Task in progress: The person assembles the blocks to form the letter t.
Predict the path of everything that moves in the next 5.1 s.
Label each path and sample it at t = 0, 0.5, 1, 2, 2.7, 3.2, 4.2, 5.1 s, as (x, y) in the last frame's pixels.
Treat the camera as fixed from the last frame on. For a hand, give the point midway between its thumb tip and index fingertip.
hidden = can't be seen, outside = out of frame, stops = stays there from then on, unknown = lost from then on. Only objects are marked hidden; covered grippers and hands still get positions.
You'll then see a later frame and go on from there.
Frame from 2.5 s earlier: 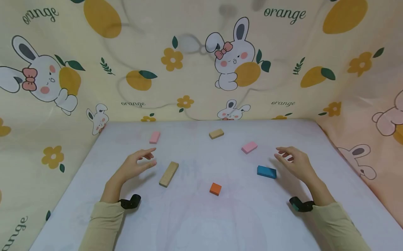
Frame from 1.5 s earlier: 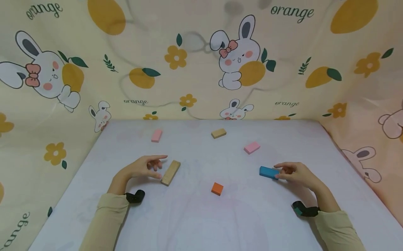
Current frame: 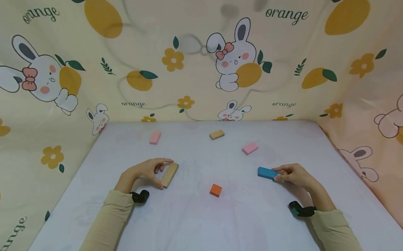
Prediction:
long natural wood block: (169, 175) (170, 172) (173, 168) (179, 163) (187, 164) (189, 167) stops
left hand: (172, 174) (173, 172) (176, 168) (182, 163) (190, 164) (192, 166) stops

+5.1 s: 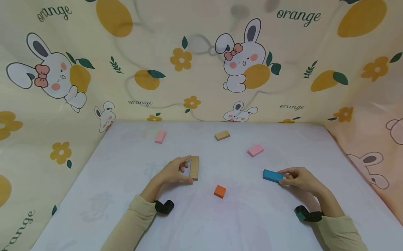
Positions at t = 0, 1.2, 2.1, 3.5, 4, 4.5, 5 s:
blue rectangular block: (273, 176) (273, 176) (273, 176) (255, 166) (249, 165) (243, 164) (238, 162)
left hand: (195, 168) (198, 184) stops
right hand: (282, 178) (282, 179) (282, 177) (264, 166) (259, 165) (253, 164) (247, 162)

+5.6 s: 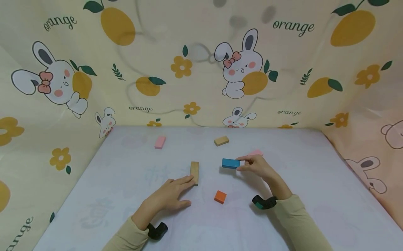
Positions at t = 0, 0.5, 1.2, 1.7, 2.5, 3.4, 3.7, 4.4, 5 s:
blue rectangular block: (231, 164) (224, 163) (217, 160) (214, 158) (210, 157) (206, 156) (205, 157) stops
right hand: (240, 164) (233, 163) (226, 161) (223, 158) (218, 156) (214, 155) (213, 156) (212, 158) (212, 160)

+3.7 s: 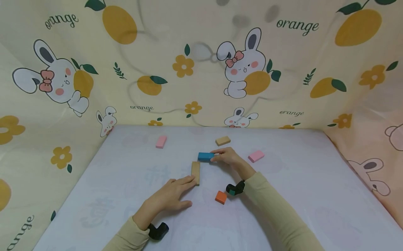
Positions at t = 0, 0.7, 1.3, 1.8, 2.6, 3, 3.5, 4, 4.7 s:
right hand: (215, 156) (213, 158) (213, 160) (213, 160) (213, 156) (213, 156) (210, 160) (206, 167) (202, 173)

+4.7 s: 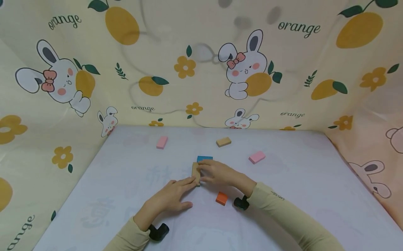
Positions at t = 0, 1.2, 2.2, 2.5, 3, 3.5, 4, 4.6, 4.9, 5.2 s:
left hand: (199, 192) (199, 190) (188, 161) (183, 157) (177, 151) (169, 147) (163, 146) stops

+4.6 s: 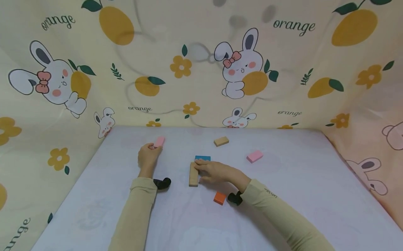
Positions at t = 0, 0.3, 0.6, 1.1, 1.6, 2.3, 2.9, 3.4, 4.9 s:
pink rectangular block: (159, 142) (159, 142) (160, 142) (161, 142) (158, 142) (160, 141) (163, 141) (165, 142) (171, 147)
left hand: (161, 146) (162, 146) (162, 146) (162, 146) (160, 146) (161, 144) (162, 144) (164, 146) (170, 149)

